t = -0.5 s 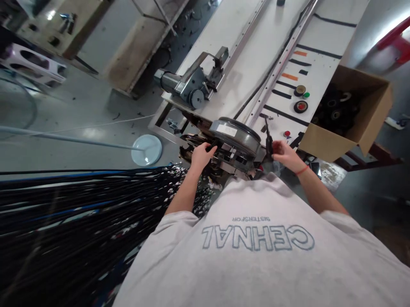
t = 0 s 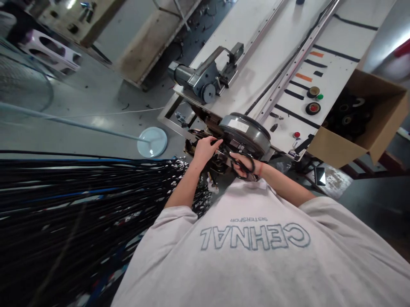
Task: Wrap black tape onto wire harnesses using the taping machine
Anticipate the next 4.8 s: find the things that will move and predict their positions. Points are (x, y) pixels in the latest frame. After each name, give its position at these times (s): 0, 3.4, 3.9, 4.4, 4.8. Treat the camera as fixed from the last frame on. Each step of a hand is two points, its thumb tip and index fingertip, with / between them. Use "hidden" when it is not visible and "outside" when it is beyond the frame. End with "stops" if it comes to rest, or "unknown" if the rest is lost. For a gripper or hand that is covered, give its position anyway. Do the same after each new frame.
black wire harness: (223, 154) (211, 202) (150, 268) outside outside
left hand: (222, 140)/(219, 143) (196, 209)/(213, 213) outside/(148, 265) unknown

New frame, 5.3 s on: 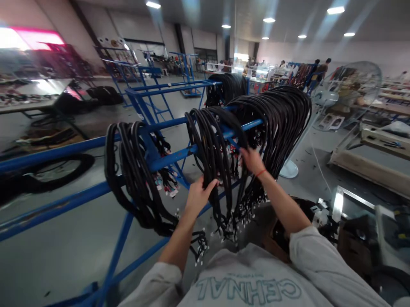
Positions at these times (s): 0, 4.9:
black wire harness: (238, 132) (206, 200)
bunch of black wire harnesses: (213, 153) (216, 131)
left hand: (214, 181)/(213, 180) (189, 180)/(197, 177)
right hand: (240, 151)/(241, 156) (193, 192)/(198, 190)

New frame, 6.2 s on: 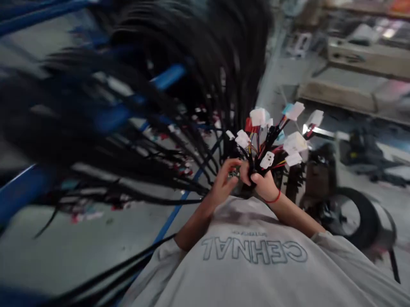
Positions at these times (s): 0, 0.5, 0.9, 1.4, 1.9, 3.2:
black wire harness: (254, 172) (289, 223) (296, 213) (317, 206) (315, 201) (311, 202)
left hand: (238, 180)/(240, 176) (264, 208)/(249, 212) (281, 208)/(274, 206) (328, 198)/(322, 201) (324, 196)/(322, 197) (309, 207)/(310, 207)
right hand: (252, 176)/(246, 175) (325, 207)/(320, 213) (328, 207)/(322, 206) (314, 209)/(308, 220) (313, 204)/(314, 202) (322, 199)/(322, 193)

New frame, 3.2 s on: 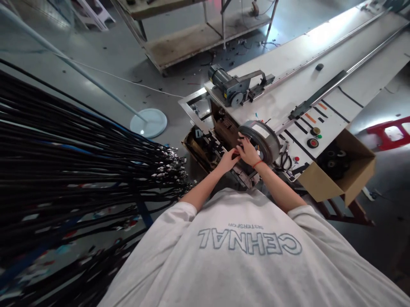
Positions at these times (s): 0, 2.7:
left hand: (240, 157)/(241, 155) (239, 155)/(234, 150)
right hand: (238, 146)/(235, 141) (298, 137)/(296, 134)

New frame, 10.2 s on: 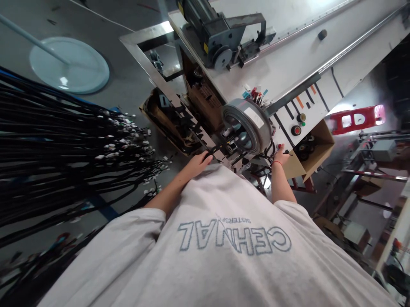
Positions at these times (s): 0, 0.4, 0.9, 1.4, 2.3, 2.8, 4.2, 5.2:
black wire harness: (219, 148) (222, 145) (269, 100) (269, 100) (229, 145) (229, 146) (230, 146) (223, 148)
left hand: (212, 155)/(210, 162) (216, 149)/(214, 158) (258, 159)/(260, 152) (179, 130)/(177, 134) (213, 148)/(213, 150) (209, 157)/(207, 166) (216, 149)/(213, 156) (201, 165)/(198, 169)
right hand: (284, 145)/(286, 153) (283, 145)/(290, 153) (265, 166)/(258, 167) (272, 156)/(265, 145) unknown

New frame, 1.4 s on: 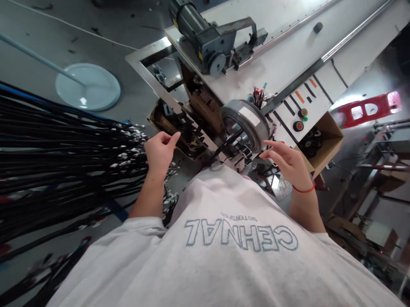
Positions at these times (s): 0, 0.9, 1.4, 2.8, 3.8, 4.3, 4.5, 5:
left hand: (179, 134)/(178, 138) (214, 149)/(215, 151) (211, 159)/(210, 167) (217, 151)/(215, 158) (204, 167)/(202, 171) (218, 153)/(216, 156) (219, 153)/(216, 158) (200, 169)/(198, 172)

